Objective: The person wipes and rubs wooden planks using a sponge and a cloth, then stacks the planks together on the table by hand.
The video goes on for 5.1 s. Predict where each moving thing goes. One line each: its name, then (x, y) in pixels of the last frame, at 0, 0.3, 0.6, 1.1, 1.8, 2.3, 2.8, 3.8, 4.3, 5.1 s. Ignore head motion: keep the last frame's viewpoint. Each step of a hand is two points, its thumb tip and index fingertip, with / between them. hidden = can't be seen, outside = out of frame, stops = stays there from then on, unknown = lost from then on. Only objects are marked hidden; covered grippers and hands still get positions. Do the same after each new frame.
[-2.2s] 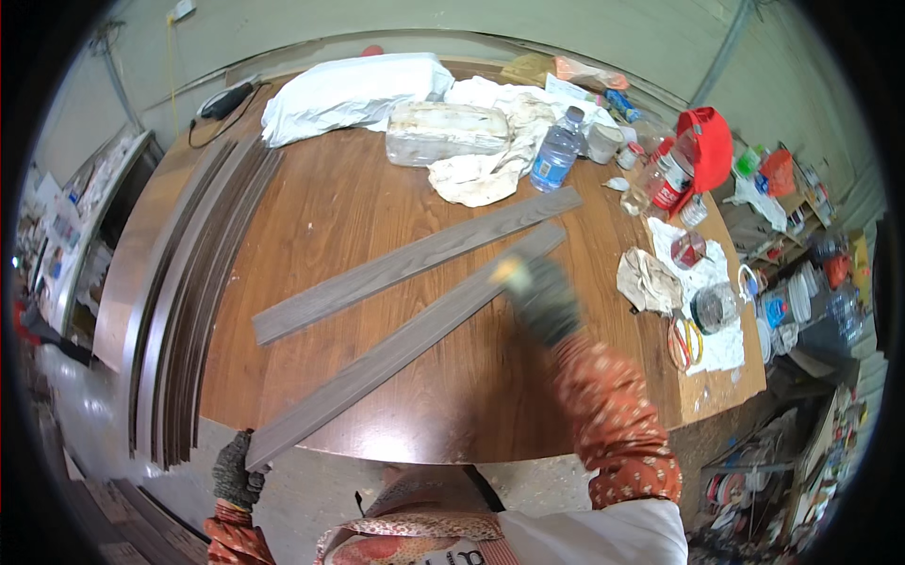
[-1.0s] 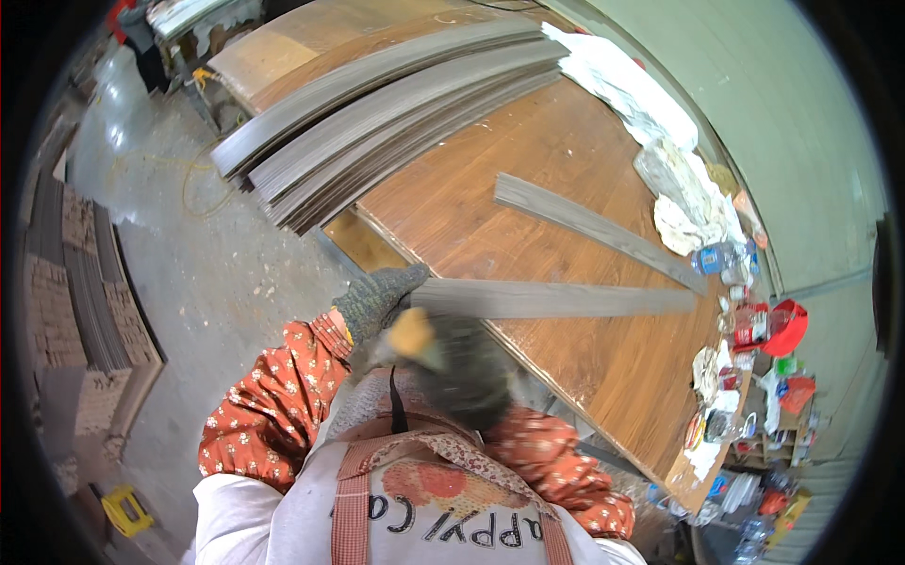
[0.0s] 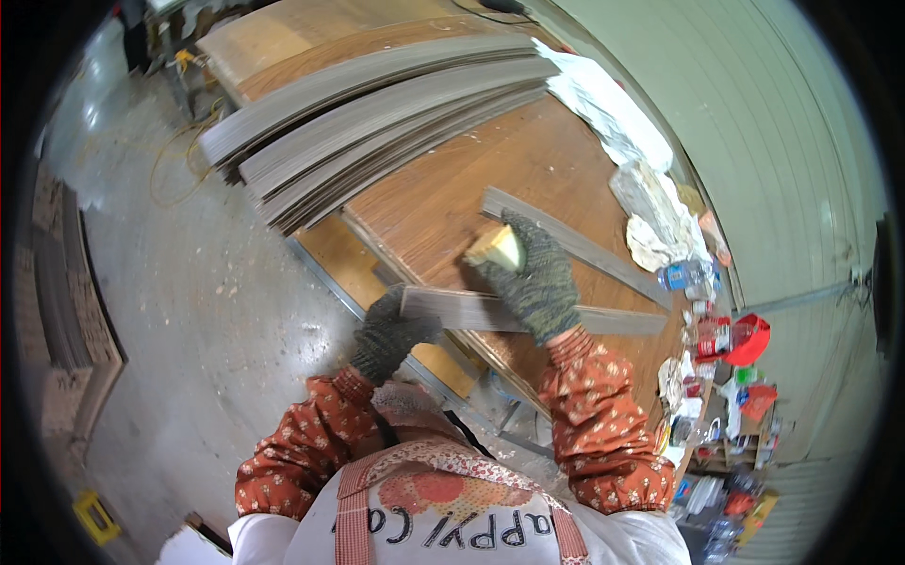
grey wooden plank: (495, 314) (513, 310) (543, 316) (536, 310) (527, 319) (517, 329) (539, 326) (528, 320) (545, 331) (482, 326)
yellow sponge: (496, 250) (549, 290) (613, 303) (680, 326) (431, 364) (560, 338) (593, 340) (665, 337) (395, 353) (519, 312)
left hand: (436, 319)/(431, 298) (407, 315)/(400, 297) (405, 312)/(393, 300) (378, 305)/(362, 288) (368, 310)/(367, 285) (400, 322)/(409, 290) (408, 294)/(401, 290) (379, 281)/(369, 281) (385, 325)/(401, 296) (416, 347)/(424, 321)
right hand: (464, 273)/(486, 230) (533, 300)/(555, 281) (594, 309)/(608, 298) (673, 323)/(687, 325) (444, 361)/(449, 322) (552, 347)/(575, 332) (596, 349)/(616, 342) (660, 336)/(678, 337) (400, 356)/(421, 316) (496, 334)/(532, 293)

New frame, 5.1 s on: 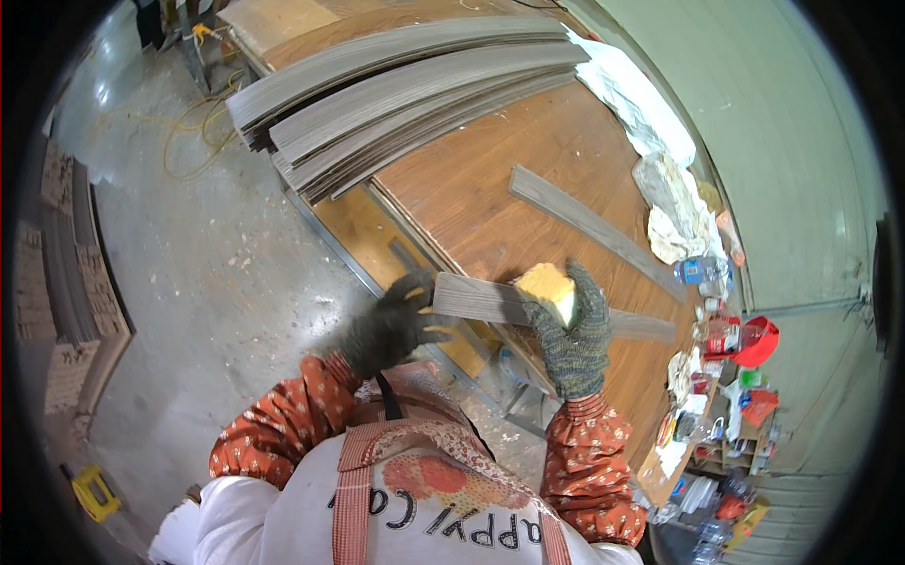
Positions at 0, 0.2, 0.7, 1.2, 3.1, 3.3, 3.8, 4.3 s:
grey wooden plank: (506, 302) (596, 318) (585, 319) (599, 316) (593, 323) (572, 328) (609, 324) (616, 319)
yellow sponge: (547, 290) (443, 308) (457, 290) (496, 289) (569, 321) (414, 336) (589, 308) (672, 329)
left hand: (440, 320)/(448, 294) (466, 310)/(461, 287) (462, 300)/(457, 277) (442, 293)/(432, 272) (454, 313)/(446, 288) (404, 315)/(404, 290) (463, 313)/(493, 257) (580, 330)/(567, 309)
right hand: (523, 311)/(560, 272) (461, 319)/(450, 267) (467, 311)/(479, 257) (514, 300)/(536, 267) (553, 338)/(569, 309) (427, 341)/(436, 289) (576, 318)/(607, 287) (665, 334)/(682, 321)

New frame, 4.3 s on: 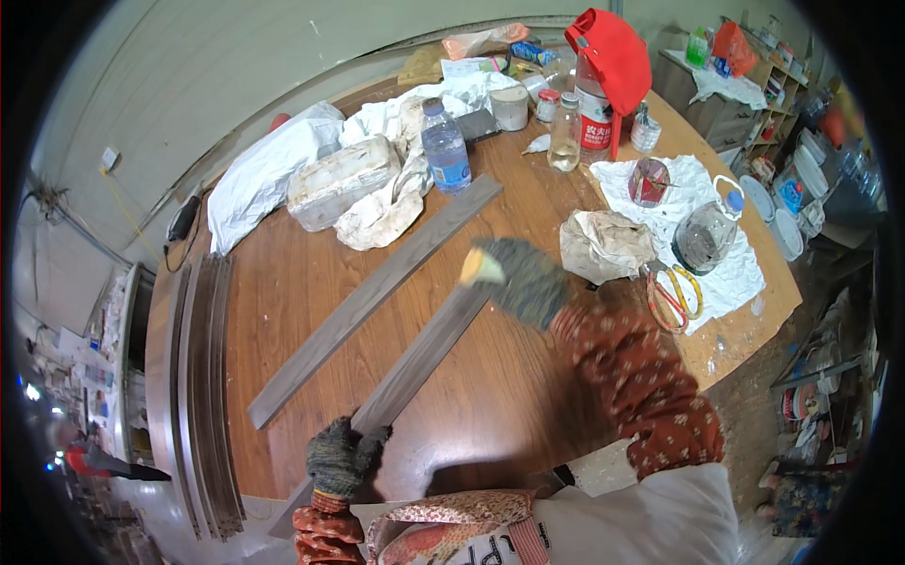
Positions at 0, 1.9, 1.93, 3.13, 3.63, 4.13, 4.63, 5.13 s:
grey wooden plank: (417, 363) (175, 389) (178, 385) (180, 423) stops
grey wooden plank: (375, 288) (375, 288) (375, 288) (391, 335) (401, 381) (406, 394) (397, 402) (388, 404)
yellow sponge: (481, 267) (420, 364) (429, 367) (527, 363) (532, 286) (408, 291) (319, 490) (461, 187)
left hand: (385, 434)/(357, 437) (177, 433)/(170, 434) (179, 429)/(171, 431) (311, 472)/(290, 442) (299, 530)/(290, 522) (336, 512)/(339, 504) (322, 550)/(309, 540) (319, 557)/(310, 554)
right hand: (481, 286)/(480, 240) (405, 378)/(424, 330) (413, 381)/(434, 333) (521, 377)/(531, 332) (527, 302)/(526, 263) (403, 316)/(408, 270) (326, 495)/(304, 467) (448, 204)/(465, 167)

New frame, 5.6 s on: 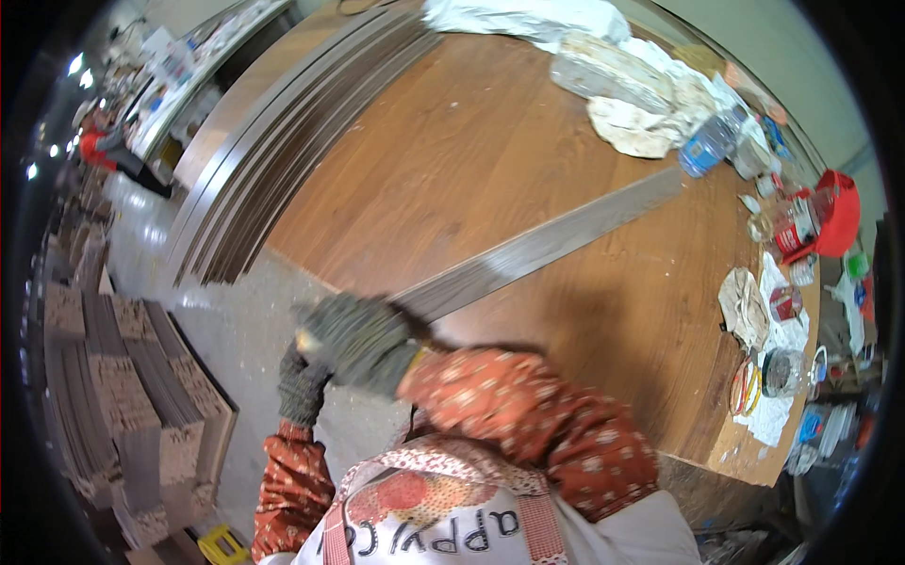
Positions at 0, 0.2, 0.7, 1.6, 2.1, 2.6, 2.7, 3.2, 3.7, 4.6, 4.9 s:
grey wooden plank: (509, 261) (454, 286) (480, 264) (433, 286) (488, 262) (487, 255) (464, 271) (490, 253) (494, 257) (568, 235) (583, 249)
yellow sponge: (305, 340) (458, 245) (308, 290) (366, 247) (297, 374) (385, 312) (548, 245) (595, 205) (648, 182) (698, 203) (728, 209)
left hand: (330, 357)/(316, 339) (339, 351)/(334, 336) (373, 343)/(357, 307) (336, 349)/(344, 310) (353, 318)/(365, 300) (343, 323)/(352, 307) (321, 316)/(337, 314) (299, 331)/(305, 324) (276, 332)/(281, 331) (435, 303)/(426, 256) (439, 295)/(428, 260)
right hand: (336, 334)/(332, 307) (442, 263)/(453, 228) (316, 310)/(321, 260) (379, 266)/(366, 215) (333, 380)/(317, 347) (407, 320)/(401, 284) (542, 253)/(568, 230) (592, 218)/(604, 192) (636, 194)/(658, 167) (683, 204)/(695, 192) (705, 217)/(733, 196)

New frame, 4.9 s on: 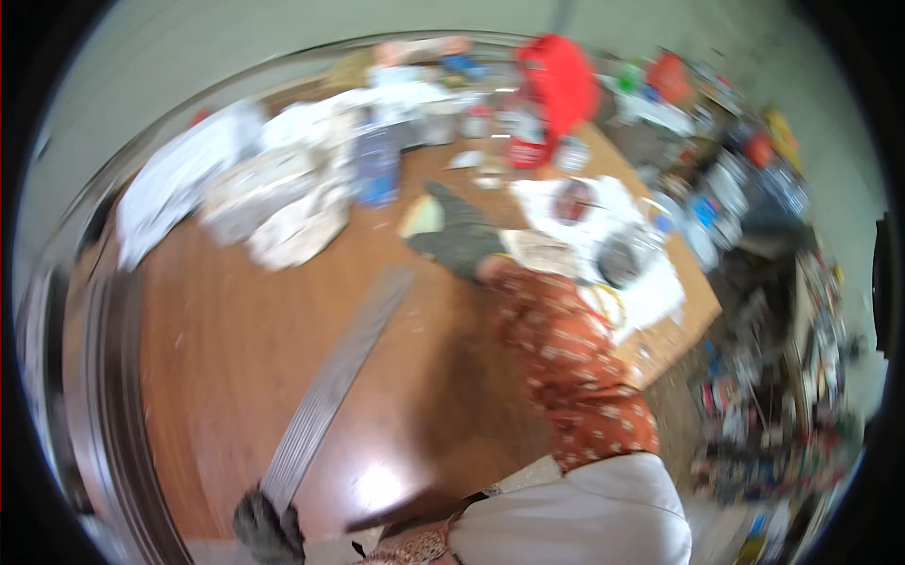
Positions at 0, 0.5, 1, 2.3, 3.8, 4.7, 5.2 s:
grey wooden plank: (322, 403) (425, 394) (385, 426) (273, 468) (339, 467) (394, 423) (397, 423)
yellow sponge: (421, 218) (458, 187) stops
small stained beige cloth: (542, 251) (519, 219) (432, 348) (184, 483) (300, 530) (289, 508) (538, 331)
left hand: (287, 505)/(256, 493) (350, 456)/(323, 422) (318, 489)/(285, 452) (320, 466)/(313, 443) (233, 513)/(229, 493) (226, 507)/(224, 501) (266, 533)/(247, 499)
right hand: (407, 249)/(424, 193) (518, 232)/(519, 222) (434, 362)/(439, 337) (201, 478)/(181, 459) (322, 535)/(296, 516) (311, 508)/(286, 492) (542, 345)/(544, 326)

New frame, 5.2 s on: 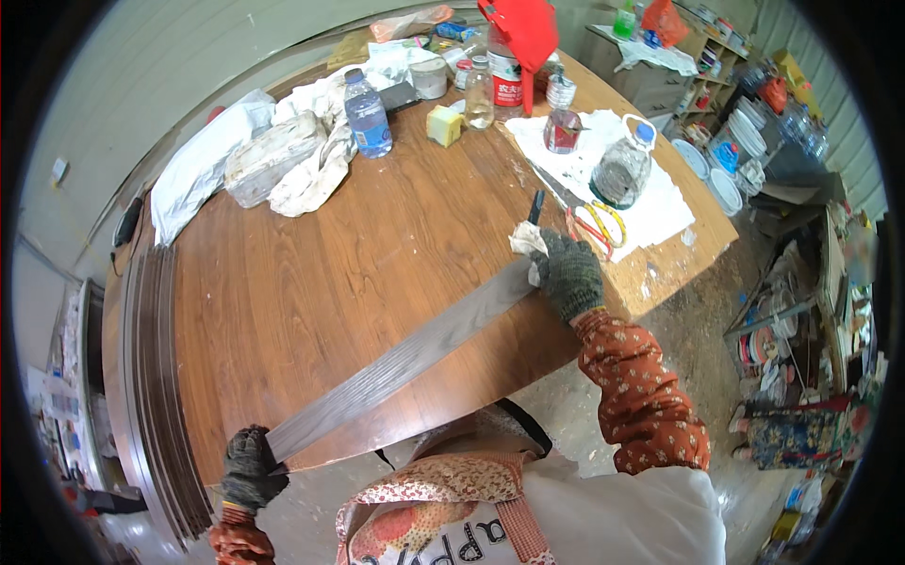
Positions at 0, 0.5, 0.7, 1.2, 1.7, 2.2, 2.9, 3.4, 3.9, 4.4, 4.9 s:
grey wooden plank: (410, 357) (389, 379) (342, 355) (345, 369) (327, 396) (325, 446) (334, 405) (344, 413) (342, 405) (341, 410) (334, 408)
yellow sponge: (445, 126) (445, 126) (445, 126) (443, 119) (301, 342) (281, 437) (319, 208) (305, 198) (301, 212) (317, 233) (302, 284)
small stained beige cloth: (529, 243) (532, 181) (532, 207) stops
left hand: (280, 473)/(263, 436) (309, 541)/(297, 529) (321, 541)/(316, 538) (340, 557)/(331, 548) (324, 536)/(313, 522) outside outside outside outside outside outside
right hand: (541, 263)/(541, 245) (547, 207)/(550, 174) (488, 190)/(481, 138) (436, 131)/(450, 108) (309, 359)/(292, 328) (299, 443)/(283, 435) (319, 222)/(321, 186) (304, 213)/(296, 180) (304, 221)/(295, 188) (319, 241)/(315, 205) (319, 292)/(297, 265)

